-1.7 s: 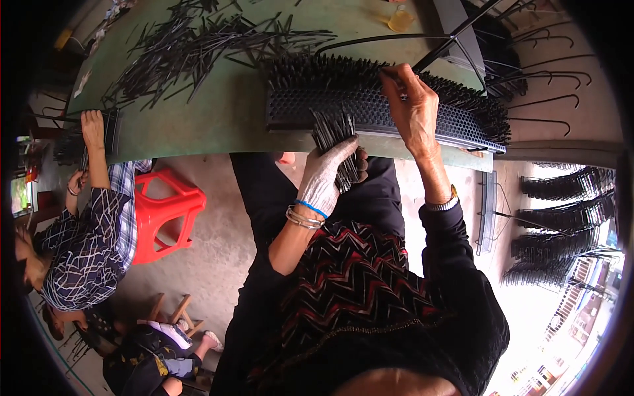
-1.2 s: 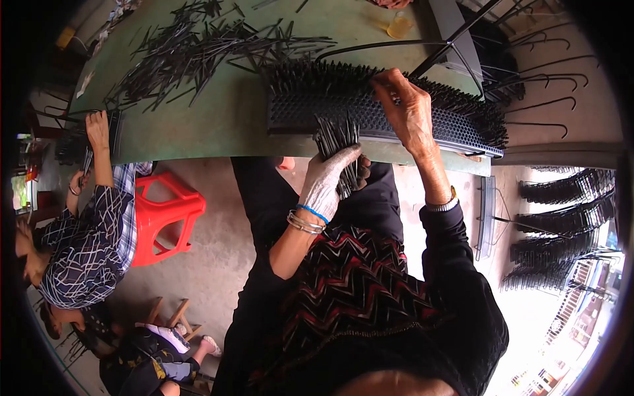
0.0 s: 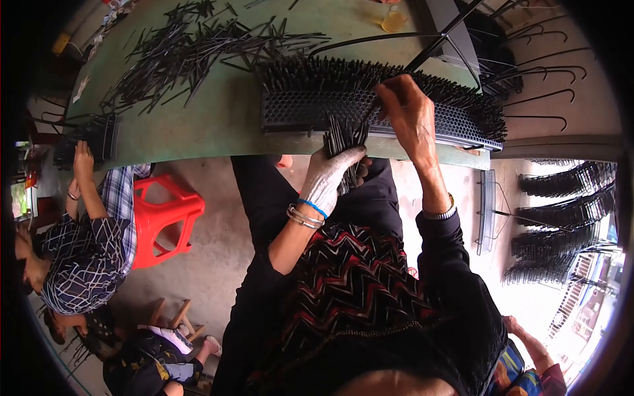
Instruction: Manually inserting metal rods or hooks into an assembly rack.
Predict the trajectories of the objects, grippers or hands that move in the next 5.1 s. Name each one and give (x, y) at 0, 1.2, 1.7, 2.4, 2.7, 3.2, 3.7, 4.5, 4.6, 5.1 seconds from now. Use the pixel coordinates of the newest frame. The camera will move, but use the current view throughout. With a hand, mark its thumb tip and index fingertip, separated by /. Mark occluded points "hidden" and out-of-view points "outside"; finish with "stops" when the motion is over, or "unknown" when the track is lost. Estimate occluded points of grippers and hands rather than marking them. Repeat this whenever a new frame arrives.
small pinch of black rods: hidden hidden hidden (371, 145) (407, 85) (394, 84) (375, 74) hidden hidden hidden
left hand: (358, 148)/(361, 150) (356, 144)/(362, 144) (357, 147)/(360, 146) (353, 145)/(356, 145) (349, 139)/(356, 139) (351, 141)/(356, 141) (354, 139)/(361, 140) (364, 141)/(368, 137) stops
right hand: (379, 89)/(380, 91) (363, 119)/(364, 118) (366, 123)/(364, 125) (385, 118)/(381, 118) (409, 80)/(411, 78) (397, 79)/(396, 75) (380, 80)/(378, 70) (375, 121)/(370, 119) stops

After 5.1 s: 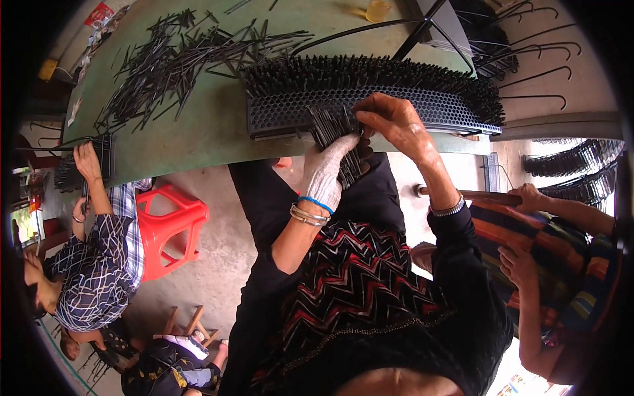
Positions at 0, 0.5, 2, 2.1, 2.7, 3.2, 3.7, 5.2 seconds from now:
left hand: (354, 134)/(357, 131) (353, 134)/(357, 131) (354, 137)/(353, 135) (354, 137)/(354, 135) (344, 131)/(356, 129) (341, 132)/(349, 132) (347, 131)/(352, 135) (347, 129)/(355, 130)
right hand: (361, 115)/(358, 112) (359, 115)/(357, 114) (357, 118)/(355, 117) (359, 118)/(355, 117) (406, 69)/(404, 66) (397, 67)/(393, 62) (387, 72)/(385, 61) (422, 71)/(419, 68)

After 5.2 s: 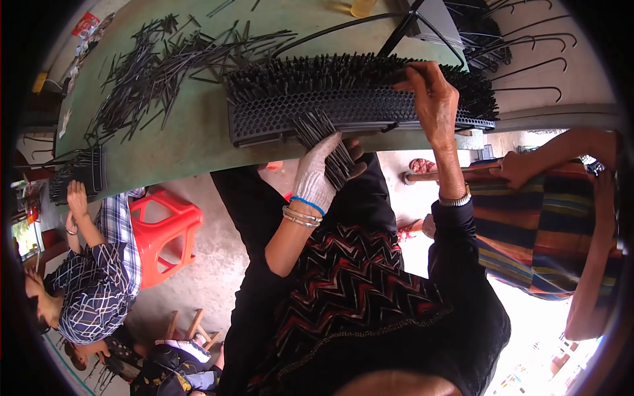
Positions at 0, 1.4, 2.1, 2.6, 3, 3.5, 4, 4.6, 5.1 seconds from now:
bundle of thin black rods: (326, 147) (320, 163) (299, 167) (289, 166) (282, 161) (279, 164) (270, 167) stops
left hand: (335, 133)/(343, 133) (337, 154)/(341, 150) (313, 158)/(319, 152) (302, 155)/(307, 150) (287, 148)/(294, 142) (283, 153)/(290, 149) (272, 154)/(280, 148) stops
right hand: (412, 71)/(409, 67) (332, 133)/(334, 127) (314, 137)/(316, 137) (308, 138)/(307, 135) (285, 86)/(283, 82) (257, 90)/(254, 84) (243, 97)/(236, 90) (241, 89)/(237, 82) (253, 100)/(250, 80)

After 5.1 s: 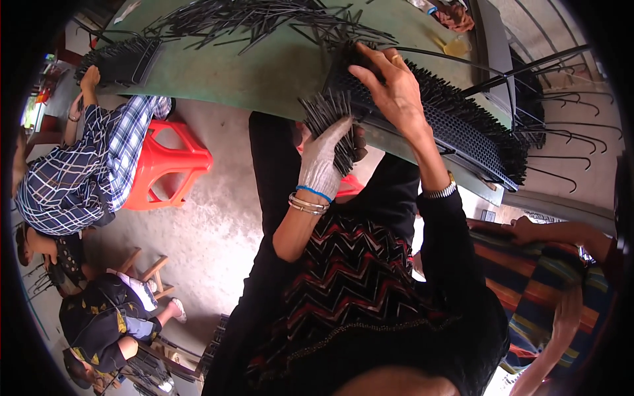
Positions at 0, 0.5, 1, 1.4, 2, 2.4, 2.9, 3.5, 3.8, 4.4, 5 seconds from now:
bundle of thin black rods: (335, 129) (343, 131) (333, 121) (343, 130) (342, 130) (335, 131) (341, 126) (351, 135) (343, 131) stops
small pinch of black rods: hidden hidden hidden hidden hidden hidden hidden (373, 113) (392, 99) (387, 65) (361, 58)
left hand: (345, 117)/(352, 117) (357, 124)/(362, 127) (347, 110)/(354, 108) (354, 119)/(362, 120) (355, 122)/(360, 126) (347, 118)/(352, 123) (356, 118)/(363, 120) (371, 128)/(371, 128) (356, 118)/(363, 119) stops
right hand: (357, 68)/(361, 51) (363, 102)/(360, 102) (404, 64)/(401, 62) (383, 57)/(383, 56) (381, 55)/(379, 49) (366, 62)/(364, 55) (359, 101)/(359, 93) (383, 103)/(379, 103) (411, 87)/(409, 85) (391, 63)/(395, 59) (366, 62)/(367, 55)

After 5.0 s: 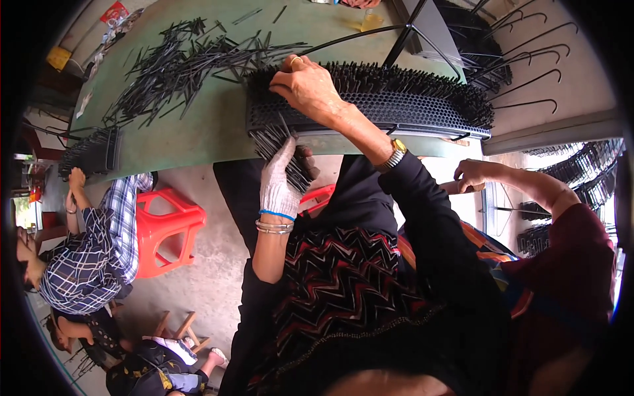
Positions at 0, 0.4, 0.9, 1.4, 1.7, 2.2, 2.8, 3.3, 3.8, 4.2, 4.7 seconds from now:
bundle of thin black rods: (283, 154) (293, 156) (291, 150) (291, 149) (290, 151) (295, 149) (299, 151) (300, 146) (305, 146) stops
small pinch of black rods: hidden hidden hidden hidden hidden hidden (311, 130) (308, 94) (319, 77) (318, 79) (314, 74)
left hand: (288, 140)/(295, 137) (300, 141)/(306, 139) (299, 137)/(306, 137) (298, 138)/(307, 133) (301, 137)/(310, 135) (308, 138)/(316, 135) (311, 140)/(317, 138) (308, 132)/(315, 130) (313, 133)/(320, 134) stops
right hand: (275, 84)/(275, 77) (296, 114)/(296, 116) (301, 73)/(306, 69) (294, 89)/(292, 81) (296, 115)/(298, 110) (307, 119)/(306, 120) (309, 122)/(307, 121) (322, 74)/(322, 70) (319, 70)/(323, 66) (319, 72)/(322, 69) (316, 69)/(317, 65)

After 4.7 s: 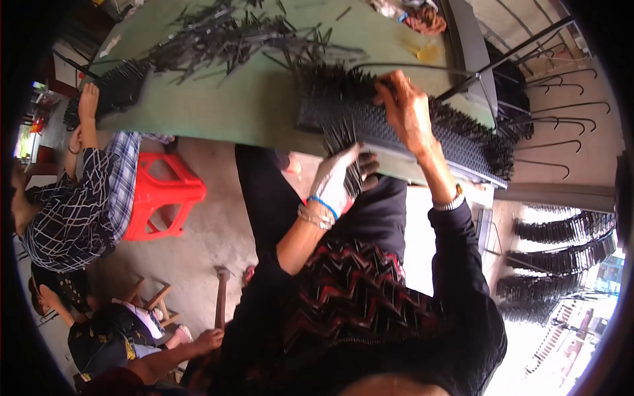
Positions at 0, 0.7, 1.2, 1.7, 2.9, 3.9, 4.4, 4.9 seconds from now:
small pinch of black rods: (376, 88) (359, 97) hidden hidden hidden hidden hidden hidden
left hand: (355, 145)/(362, 147) (348, 151)/(356, 152) (352, 153)/(360, 153) (367, 157)/(375, 159) (356, 155)/(362, 156) (360, 152)/(367, 153) (366, 156)/(374, 158) (367, 155)/(376, 157)
right hand: (380, 85)/(382, 80) (367, 100)/(365, 91) (370, 119)/(371, 110) (372, 133)/(369, 131) (401, 105)/(405, 103) (384, 105)/(384, 96) (369, 143)/(367, 135) (388, 141)/(385, 136)

